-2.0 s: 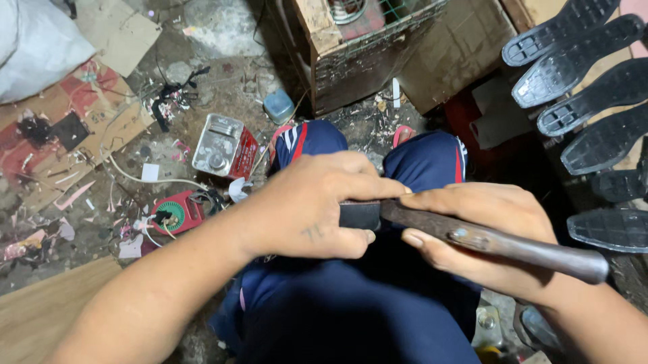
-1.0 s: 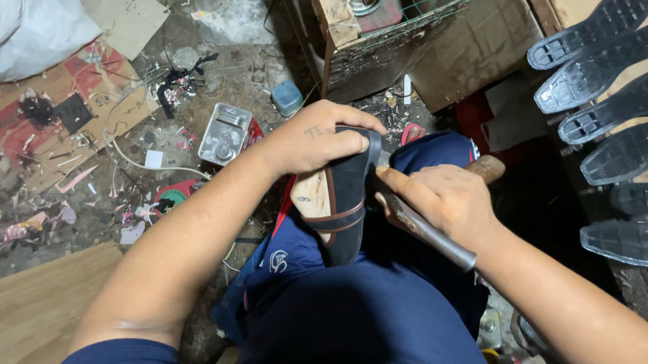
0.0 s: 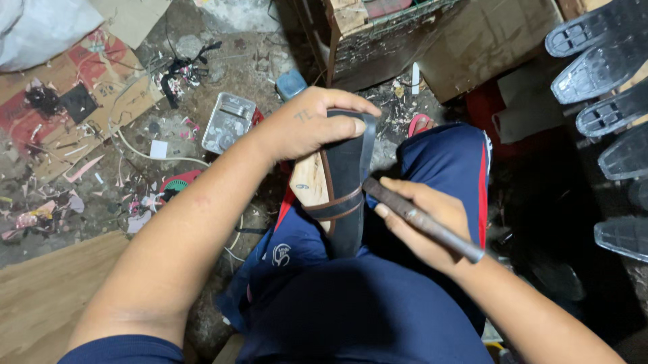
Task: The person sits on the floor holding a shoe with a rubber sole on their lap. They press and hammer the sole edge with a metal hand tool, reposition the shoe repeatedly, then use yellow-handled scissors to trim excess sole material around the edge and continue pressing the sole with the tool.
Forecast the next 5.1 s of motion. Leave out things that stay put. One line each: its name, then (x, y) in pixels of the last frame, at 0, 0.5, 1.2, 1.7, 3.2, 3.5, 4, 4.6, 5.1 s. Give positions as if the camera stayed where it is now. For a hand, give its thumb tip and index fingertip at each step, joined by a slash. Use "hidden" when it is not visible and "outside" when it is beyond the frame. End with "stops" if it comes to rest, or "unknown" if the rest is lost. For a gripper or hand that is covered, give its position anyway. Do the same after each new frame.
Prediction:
black shoe with brown strap on a wooden last: (337, 182) (337, 187) (362, 226) (349, 221) (394, 161) (396, 165) (395, 156) (335, 145) (336, 135)
cobbler's hammer with wooden handle: (419, 219) (423, 234) (506, 267) (470, 270) (449, 252) (454, 254) (461, 251) (423, 250) (421, 231)
left hand: (357, 130)/(375, 119) (368, 163)/(378, 112) (368, 258)/(388, 204) (368, 243)/(376, 200) (387, 155)/(404, 157) (389, 157)/(407, 160) (387, 161)/(403, 156) (325, 162)/(341, 149) (326, 156)/(341, 144)
right hand: (380, 209)/(385, 181) (382, 220)/(385, 193) (441, 264)/(434, 217) (405, 259)/(396, 215) (430, 236)/(430, 209) (435, 237)/(437, 212) (434, 236)/(433, 212) (393, 238)/(382, 215) (385, 214)/(384, 198)

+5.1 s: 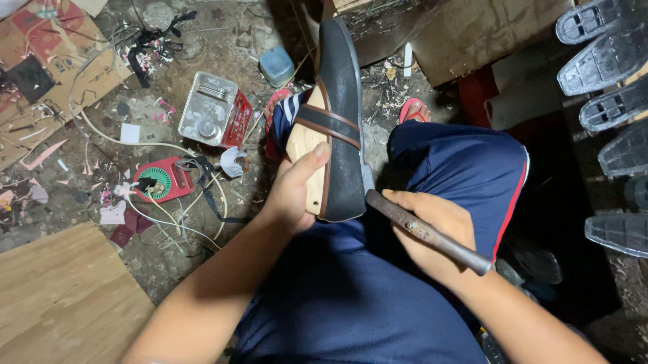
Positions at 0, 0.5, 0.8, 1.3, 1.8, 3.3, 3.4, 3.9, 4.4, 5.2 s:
black shoe with brown strap on a wooden last: (332, 125) (333, 126) (331, 124) (343, 131) (323, 184) (333, 181) (329, 172) (334, 174) (339, 178) (337, 171)
cobbler's hammer with wooden handle: (423, 232) (413, 191) (424, 157) (449, 168) (396, 225) (418, 180) (411, 194) (398, 209) (414, 153) (422, 132)
left hand: (321, 149)/(336, 134) (325, 152)/(341, 135) (327, 155)/(339, 137) (332, 170)/(342, 139) (282, 94)/(298, 84) (325, 103)/(331, 110) (320, 97)/(329, 104) (342, 88)/(345, 110) (342, 94)/(343, 102) (325, 78)/(339, 98)
right hand: (385, 213)/(385, 196) (383, 173)/(381, 156) (397, 165)/(387, 159) (409, 174)/(404, 168) (370, 234)/(392, 219) (377, 196)/(399, 202) (370, 199)/(397, 205) (364, 180)/(391, 191) (404, 171)/(411, 153) (377, 145)/(403, 136)

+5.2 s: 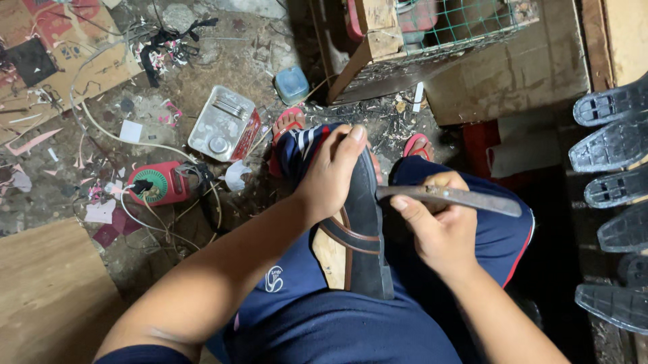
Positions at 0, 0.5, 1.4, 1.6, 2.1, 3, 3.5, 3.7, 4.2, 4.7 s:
black shoe with brown strap on a wooden last: (356, 220) (358, 225) (441, 235) (444, 237) (439, 283) (366, 254) (372, 253) (401, 264) (404, 265) (393, 254)
cobbler's hammer with wooden handle: (443, 196) (429, 122) (545, 313) (531, 326) (565, 341) (526, 360) (537, 336) (576, 312) (517, 324) (496, 291)
left hand: (357, 130)/(366, 149) (375, 154)/(368, 148) (441, 273)/(468, 209) (449, 277)/(468, 208) (441, 313)/(477, 262) (425, 327)/(452, 306) (440, 327)/(466, 299) (451, 347)/(493, 285) (434, 324)/(452, 283) (426, 318)/(442, 285)
right hand: (398, 201)/(424, 195) (390, 134)/(402, 137) (472, 289)/(508, 291) (456, 280)/(478, 293) (471, 330)/(512, 335) (443, 346)/(497, 345) (464, 329)/(507, 331) (502, 319)/(534, 323) (475, 318)/(490, 324) (450, 298)/(473, 300)

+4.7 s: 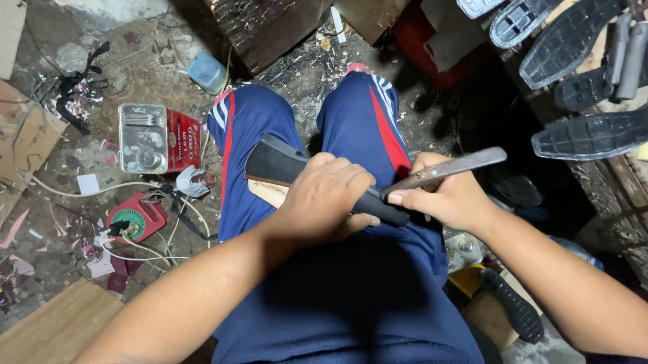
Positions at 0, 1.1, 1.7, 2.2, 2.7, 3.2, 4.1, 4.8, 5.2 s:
black shoe with brown strap on a wooden last: (314, 182) (327, 191) (326, 191) (324, 189) (297, 192) (319, 201) (315, 200) (325, 205) (283, 190)
cobbler's hammer with wooden handle: (437, 174) (474, 206) (451, 240) (451, 236) (406, 218) (400, 217) (422, 234) (424, 219) (382, 223)
left hand: (372, 228)/(371, 190) (381, 229)/(373, 185) (380, 227)/(373, 186) (376, 226)/(376, 166) (362, 220)/(354, 143) (298, 168)/(282, 158) (296, 172)/(275, 159) (289, 165)/(282, 162) (273, 133)/(260, 134)
right hand: (397, 200)/(420, 193) (460, 227)/(462, 193) (420, 230)/(425, 209) (419, 225)/(416, 204) (385, 215)/(372, 187) (378, 210)/(361, 187) (394, 224)/(376, 196) (393, 236)/(403, 209) (350, 226)/(358, 209)

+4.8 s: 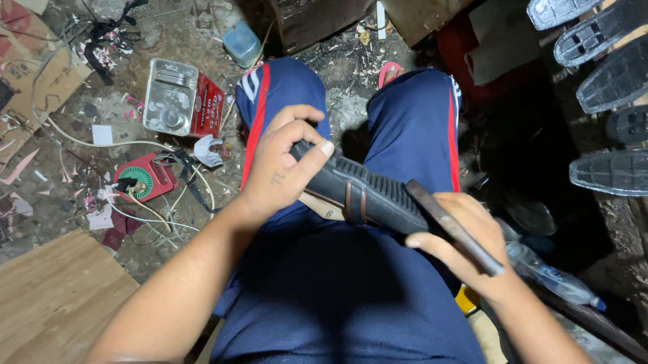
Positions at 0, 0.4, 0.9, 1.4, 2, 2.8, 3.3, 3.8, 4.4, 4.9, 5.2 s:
black shoe with brown strap on a wooden last: (356, 194) (312, 172) (309, 170) (302, 169) (313, 176) (320, 178) (311, 172) (313, 171) (316, 171) (362, 112) (365, 111)
cobbler's hammer with wooden handle: (453, 226) (413, 223) (391, 201) (380, 186) (417, 219) (442, 199) (405, 155) (398, 137) (367, 94) (439, 156) (477, 201)
left hand: (328, 147)/(320, 142) (315, 112)/(300, 111) (316, 111)/(298, 112) (317, 108)/(300, 108) (317, 114)/(302, 116) (312, 112)/(300, 113) (312, 103)/(300, 104) (309, 97)/(299, 101) (307, 95)/(297, 97) (321, 112)/(300, 80) (322, 108)/(308, 89)
right hand: (417, 238)/(432, 213) (378, 219)/(391, 204) (357, 194)/(366, 182) (355, 185)/(361, 170) (390, 218)/(399, 205) (410, 213)/(417, 208) (370, 175)/(383, 169) (363, 153)/(372, 154) (338, 138)/(358, 126) (423, 200)/(428, 183) (407, 187)/(430, 165)

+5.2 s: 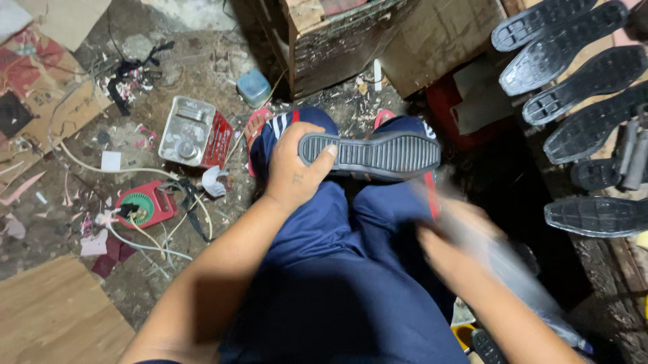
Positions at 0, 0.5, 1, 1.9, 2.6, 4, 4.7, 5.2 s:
black shoe with brown strap on a wooden last: (369, 156) (374, 155) (369, 158) (350, 174) (302, 191) (349, 210) (352, 214) (307, 186)
cobbler's hammer with wooden handle: (466, 238) (391, 190) (515, 182) (475, 207) (414, 235) (431, 212) stops
left hand: (332, 151)/(320, 135) (334, 157)/(322, 139) (325, 151)/(317, 137) (373, 211)/(360, 139) (330, 194)/(325, 124) (362, 242)/(343, 180) (357, 247)/(352, 183) (319, 123)/(315, 120)
right hand: (405, 223)/(425, 205) (396, 219)/(406, 199) (484, 217)/(494, 210) (456, 233)/(463, 226) (416, 270)/(439, 263) (375, 202)/(363, 174) (377, 168)/(364, 171) (342, 134)/(333, 126)

